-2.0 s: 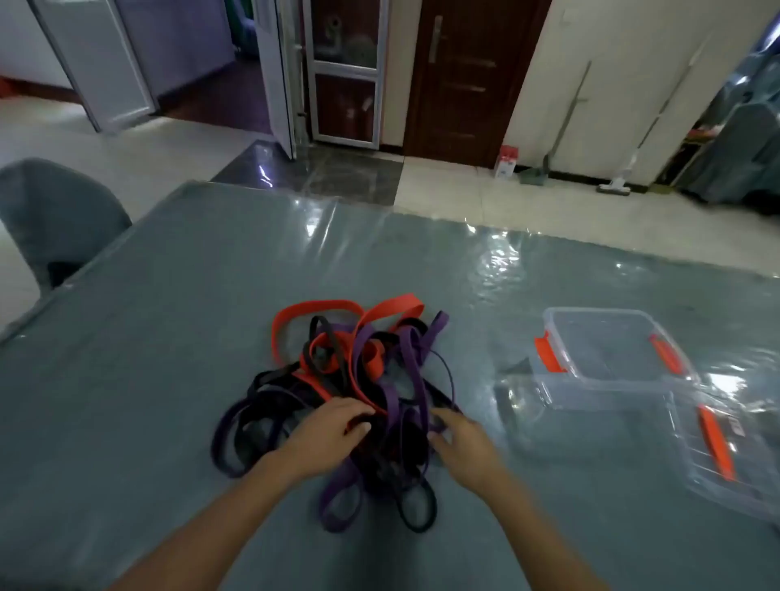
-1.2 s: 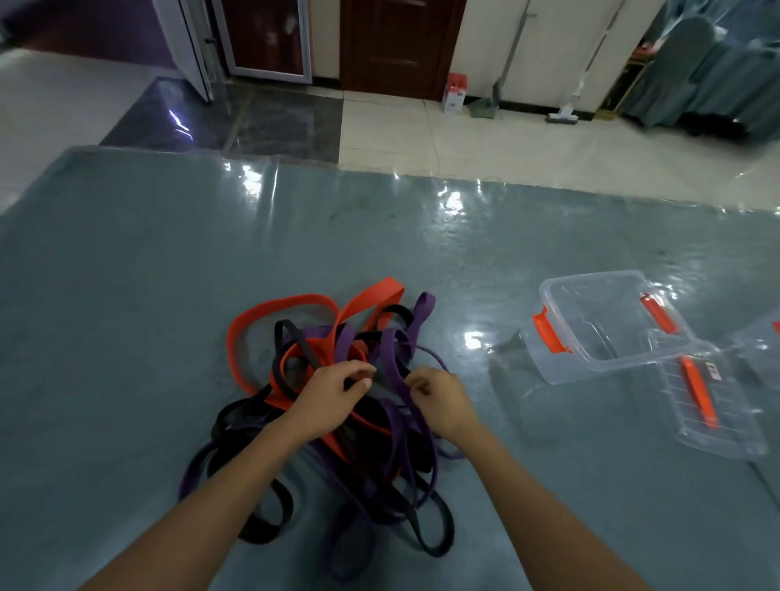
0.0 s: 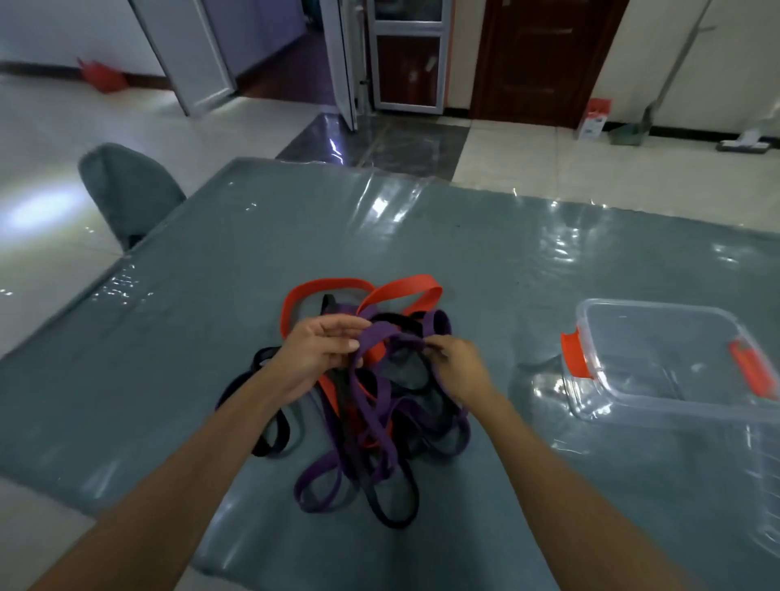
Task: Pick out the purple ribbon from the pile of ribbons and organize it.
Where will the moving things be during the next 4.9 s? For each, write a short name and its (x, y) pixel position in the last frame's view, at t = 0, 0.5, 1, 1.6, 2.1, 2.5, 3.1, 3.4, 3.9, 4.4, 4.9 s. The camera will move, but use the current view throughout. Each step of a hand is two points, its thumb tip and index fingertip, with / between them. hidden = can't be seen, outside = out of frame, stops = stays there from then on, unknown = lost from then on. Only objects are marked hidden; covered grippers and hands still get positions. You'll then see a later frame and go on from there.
purple ribbon: (380, 372) (448, 361) (522, 425) (548, 442) (476, 385) (437, 390) (397, 395) (434, 379) (464, 341) (447, 294) (406, 359)
left hand: (359, 351)/(370, 330) (413, 360)/(421, 320) (546, 386)/(560, 326) (557, 433)/(568, 428) (437, 388)/(434, 390) (428, 371)/(430, 365) (406, 365)/(413, 362) (431, 390)/(426, 382) (418, 362)/(417, 364) (418, 271)/(427, 266) (397, 326)/(419, 315)
right hand: (428, 352)/(420, 346) (488, 283)/(480, 287) (579, 347)/(577, 309) (649, 348)/(648, 318) (670, 380)/(677, 358) (567, 428)/(557, 380) (429, 379)/(426, 358) (463, 360)/(455, 337) (533, 359)/(543, 326) (458, 352)/(496, 282) (420, 348)/(442, 299)

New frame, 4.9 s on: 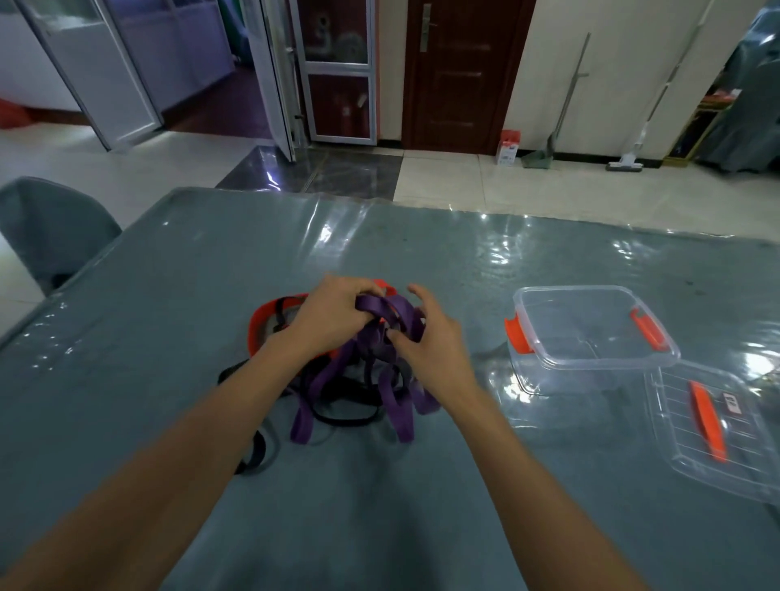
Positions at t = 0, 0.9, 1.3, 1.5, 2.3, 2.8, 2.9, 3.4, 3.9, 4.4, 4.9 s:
purple ribbon: (380, 341) (382, 355) (420, 334) (414, 315) (333, 325) (316, 322) (316, 319) (322, 348) (340, 342) (353, 339) (342, 315)
left hand: (367, 317)/(385, 306) (386, 356)/(379, 352) (383, 337)/(381, 334) (373, 307)/(372, 305) (305, 311)/(324, 303) (308, 339)/(316, 303) (301, 344)/(303, 292) (267, 356)/(270, 335) (274, 345)/(280, 331) (285, 346)/(277, 340) (303, 341)/(287, 327)
right hand: (390, 333)/(404, 288) (395, 332)/(398, 309) (465, 346)/(463, 322) (443, 358)/(437, 334) (340, 344)/(358, 287) (325, 335)/(329, 318) (332, 331)/(337, 319) (334, 357)/(347, 322) (328, 370)/(309, 355) (280, 368)/(283, 358) (309, 317)/(303, 318)

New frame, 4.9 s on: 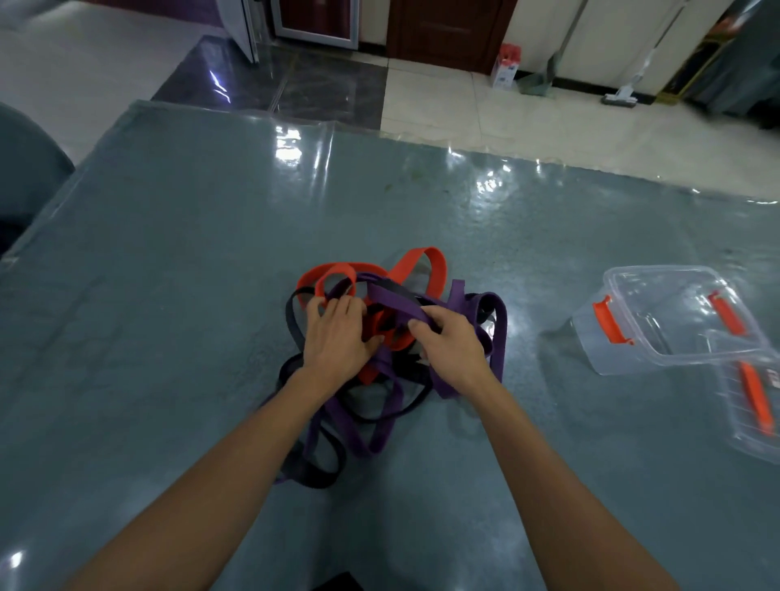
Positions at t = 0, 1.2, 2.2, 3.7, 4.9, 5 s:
purple ribbon: (457, 319) (463, 336) (570, 369) (518, 408) (492, 415) (491, 414)
black ribbon: (396, 353) (388, 382) (597, 459) (502, 408) (477, 440) (444, 450)
orange ribbon: (372, 292) (317, 313) (352, 320) stops
left hand: (383, 337)/(360, 319) (306, 323)/(326, 300) (491, 325)/(490, 327) (424, 389)/(428, 348) (371, 260)/(365, 266) (350, 254)/(341, 263)
right hand: (412, 320)/(404, 321) (487, 295)/(482, 305) (608, 378)/(607, 372) (511, 369)/(502, 345) (469, 359)/(453, 348) (461, 363)/(448, 352)

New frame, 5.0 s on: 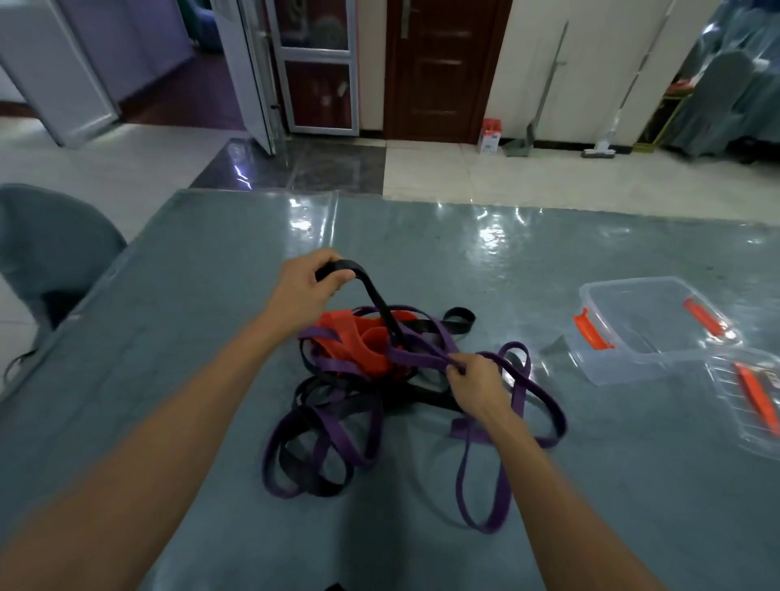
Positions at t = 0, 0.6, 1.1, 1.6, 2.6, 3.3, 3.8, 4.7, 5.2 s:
purple ribbon: (485, 412) (463, 418) (483, 412) (487, 402) (547, 390) (568, 403) (570, 407) (532, 392) (510, 408)
black ribbon: (384, 317) (382, 331) (401, 333) (421, 331) (455, 363) (478, 412) (485, 411) (436, 338) (418, 363)
left hand: (348, 272)/(342, 280) (363, 317)/(353, 323) (373, 343)/(367, 345) (397, 324)/(396, 322) (444, 358)/(453, 342) (486, 370)/(500, 349) (533, 388)/(529, 403) (416, 295)/(418, 305) (407, 335)/(410, 332)
right hand: (453, 367)/(442, 360) (409, 389)/(422, 359) (431, 368)/(436, 347) (468, 341)/(472, 321) (533, 331)/(530, 304) (595, 366)/(584, 343) (603, 373)/(594, 352) (541, 362)/(520, 345) (459, 391)/(451, 372)

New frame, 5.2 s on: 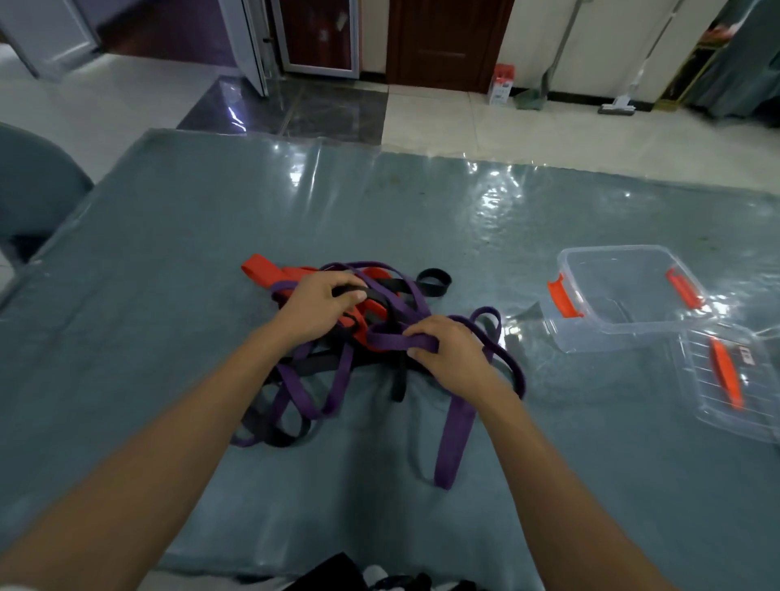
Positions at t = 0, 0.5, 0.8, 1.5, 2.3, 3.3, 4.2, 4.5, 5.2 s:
purple ribbon: (461, 372) (462, 380) (464, 386) (468, 381) (491, 402) (480, 403) (510, 431) (559, 430) (643, 428)
black ribbon: (378, 323) (373, 293) (378, 300) (378, 310) (386, 330) stops
left hand: (361, 293)/(365, 291) (319, 239)/(326, 244) (309, 255)/(314, 256) (341, 320)/(337, 307) (480, 447)/(480, 430) (501, 492)/(472, 446) (465, 449)/(474, 433) (537, 445)/(546, 428) (640, 439)/(640, 403)
right hand: (411, 352)/(405, 334) (431, 370)/(422, 354) (448, 382)/(438, 366) (453, 401)/(447, 378) (525, 454)/(513, 435) (504, 405)/(497, 384) (549, 500)/(544, 479) (633, 484)/(621, 467) (716, 449)/(701, 434)

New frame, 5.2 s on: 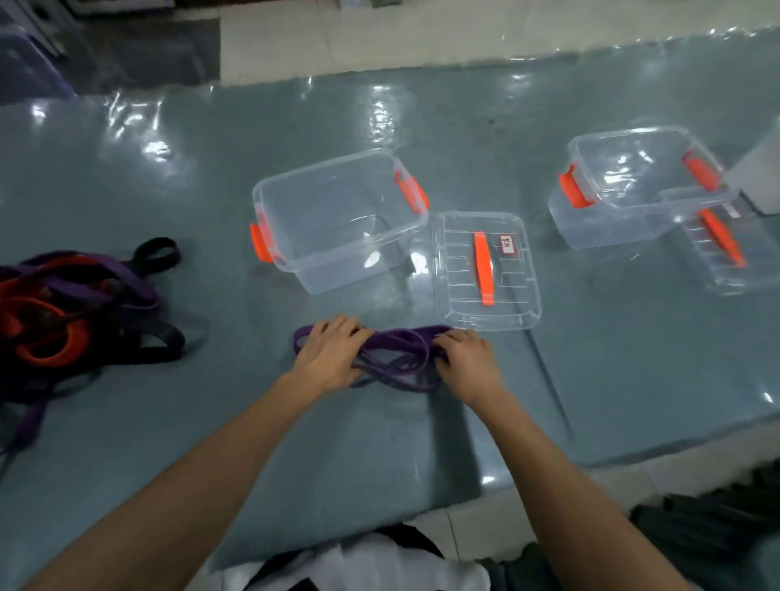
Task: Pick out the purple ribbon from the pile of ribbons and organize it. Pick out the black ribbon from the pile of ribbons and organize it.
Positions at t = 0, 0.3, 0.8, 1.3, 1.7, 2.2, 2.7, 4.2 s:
purple ribbon: (79, 286) (79, 286) (79, 286) (79, 286) outside outside outside outside
black ribbon: (110, 323) (110, 323) (110, 323) (155, 324) (184, 333) stops
orange ribbon: (37, 314) (37, 314) (37, 314) (37, 314) (37, 314) (37, 314) (37, 314) outside
left hand: (365, 371)/(371, 331) (352, 395)/(361, 335) (238, 381)/(245, 353) (19, 373)/(23, 348) (16, 344)/(24, 321) (44, 326)/(70, 310) (34, 341)/(53, 323) (26, 385)/(34, 373)
right hand: (442, 357)/(436, 345) (418, 340)/(407, 327) (298, 349)/(291, 344) (100, 344)/(97, 331) (73, 315)/(75, 298) (121, 298)/(120, 278) (130, 299)/(113, 295) (204, 355)/(182, 347)

